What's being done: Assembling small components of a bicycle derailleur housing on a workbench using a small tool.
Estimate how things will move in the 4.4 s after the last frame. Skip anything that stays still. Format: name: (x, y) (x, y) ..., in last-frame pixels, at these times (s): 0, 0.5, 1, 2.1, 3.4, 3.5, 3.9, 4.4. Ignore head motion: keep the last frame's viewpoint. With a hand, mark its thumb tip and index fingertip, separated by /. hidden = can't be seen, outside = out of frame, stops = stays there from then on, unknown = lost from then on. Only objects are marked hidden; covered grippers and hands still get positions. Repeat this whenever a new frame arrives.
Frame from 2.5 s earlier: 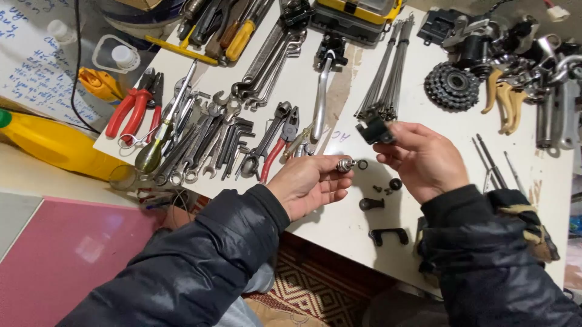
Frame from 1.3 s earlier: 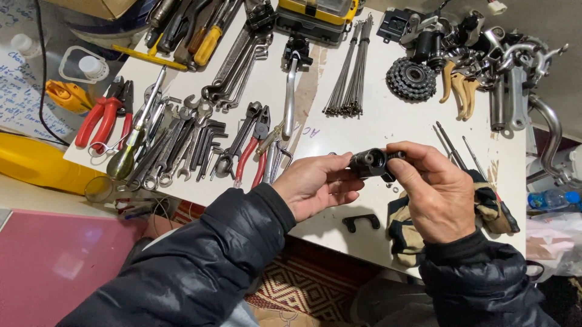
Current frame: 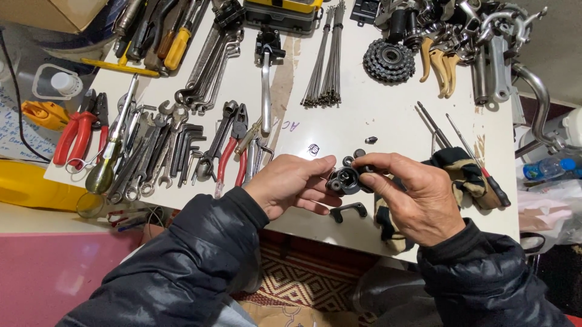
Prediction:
left hand: (337, 159)/(339, 180) (337, 154)/(340, 175) (337, 156)/(339, 172) (355, 170)/(351, 170) (349, 171)/(350, 177) (351, 170)/(349, 176) (348, 170)/(352, 173) (347, 165)/(350, 167)

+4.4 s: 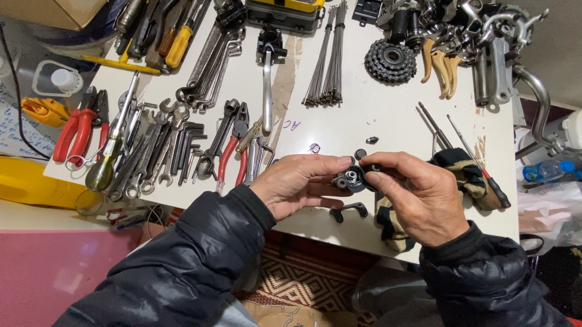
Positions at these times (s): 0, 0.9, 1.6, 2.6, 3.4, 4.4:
black metal housing: (353, 178) (350, 182) (354, 178) (348, 186) (350, 190) (348, 196)
left hand: (349, 164)/(351, 166) (352, 167)/(346, 165) (349, 160)/(350, 166) (346, 182)/(354, 171) (351, 178)/(347, 168) (351, 191)/(344, 171)
right hand: (368, 177)/(363, 162) (356, 181)/(355, 171) (352, 194)/(361, 155) (344, 203)/(348, 166) (348, 205)/(349, 172) (346, 212)/(342, 179)

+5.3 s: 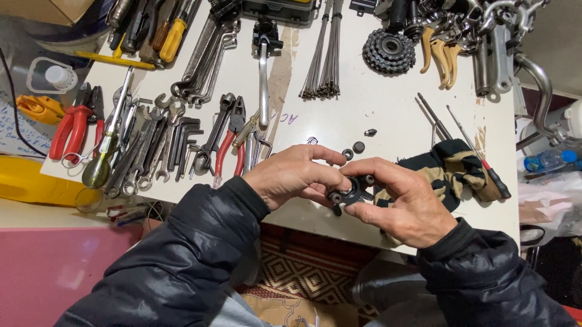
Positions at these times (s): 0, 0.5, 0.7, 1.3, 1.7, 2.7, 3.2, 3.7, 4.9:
black metal housing: (351, 190) (352, 183) (354, 183) (358, 177) (357, 176) (345, 192) (340, 202) (346, 197) (352, 175)
silver threaded piston shaft: hidden hidden hidden hidden (352, 177) (342, 192) (336, 203) (343, 198) (349, 175)
left hand: (346, 187)/(347, 166) (347, 181)/(352, 163) (348, 185)/(350, 163) (350, 174)/(350, 159) (347, 164)/(351, 160) (355, 148)/(350, 182) (355, 146)/(347, 196) (349, 149)/(349, 183) (352, 151)/(359, 164)
right hand: (350, 208)/(342, 175) (345, 206)/(346, 164) (348, 203)/(350, 162) (349, 201)/(358, 161) (353, 198)/(359, 156) (348, 213)/(342, 170) (345, 222)/(330, 179) (354, 218)/(341, 170) (346, 206)/(351, 140)

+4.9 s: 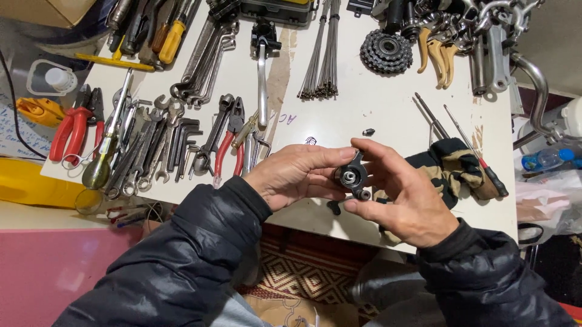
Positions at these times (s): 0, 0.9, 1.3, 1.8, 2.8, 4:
black metal housing: (352, 177) (354, 178) (368, 175) (358, 175) (359, 178) (364, 182)
silver threaded piston shaft: (349, 177) (360, 177) (365, 177) hidden hidden (363, 184)
left hand: (352, 154)/(359, 166) (354, 183)/(352, 159) (352, 179)/(357, 155) (362, 190)/(359, 160) (355, 187)/(357, 157) (343, 141)/(351, 169)
right hand: (347, 208)/(351, 143) (351, 204)/(349, 147) (361, 192)/(362, 140) (361, 195)/(355, 146) (362, 197)/(355, 147) (363, 200)/(350, 152)

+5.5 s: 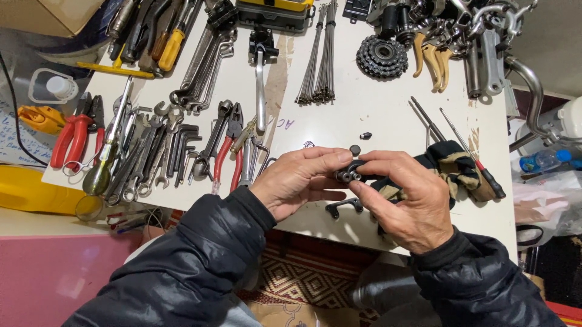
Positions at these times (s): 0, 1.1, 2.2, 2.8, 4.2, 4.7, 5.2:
black metal housing: (350, 173) (352, 179) (349, 188) (350, 179) hidden (340, 169) (297, 148)
silver threaded piston shaft: (352, 175) (352, 182) (349, 189) (351, 178) hidden hidden hidden
left hand: (346, 157)/(352, 157) (353, 161)/(359, 172) (347, 175)/(357, 174) (347, 166)/(354, 167) (346, 170)/(375, 157) (351, 186)/(352, 148) (306, 169)/(303, 138)
right hand: (353, 182)/(360, 171) (346, 192)/(357, 160) (343, 206)/(359, 158) (352, 196)/(359, 156) (368, 172)/(368, 161) (355, 177)/(355, 162) (365, 161)/(362, 152)

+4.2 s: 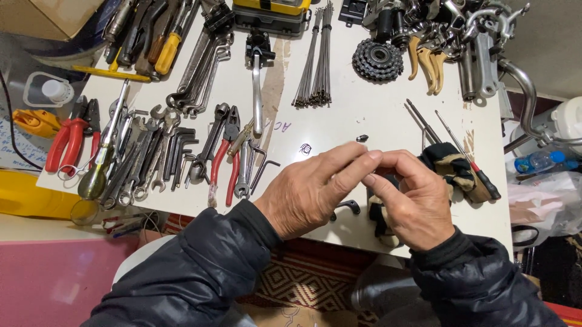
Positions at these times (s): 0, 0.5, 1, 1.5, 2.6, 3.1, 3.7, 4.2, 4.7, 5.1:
black metal housing: hidden (338, 171) (295, 151) (293, 152) (320, 161) (331, 162) (341, 165) (341, 167) (345, 170) (344, 175)
small round metal disc pad: (350, 152) (350, 152) (350, 152) (350, 152) (360, 140) (367, 156) (367, 159) (361, 164) (354, 166) (352, 171)
left hand: (343, 172)/(372, 159) (349, 188)/(350, 150) (304, 171)/(301, 141) (302, 170)/(298, 140) (322, 178)/(325, 147) (334, 180)/(338, 146) (343, 184)/(349, 148) (343, 185)/(350, 149) (348, 183)/(354, 151) (344, 188)/(354, 157)
right hand: (365, 174)/(365, 163) (352, 179)/(352, 164) (362, 163)/(359, 154) (370, 165)/(368, 162) (357, 146)/(357, 137) (368, 167)/(370, 142) (367, 168)/(365, 147) (361, 174)/(362, 151) (356, 172)/(355, 155) (355, 177)/(355, 159)

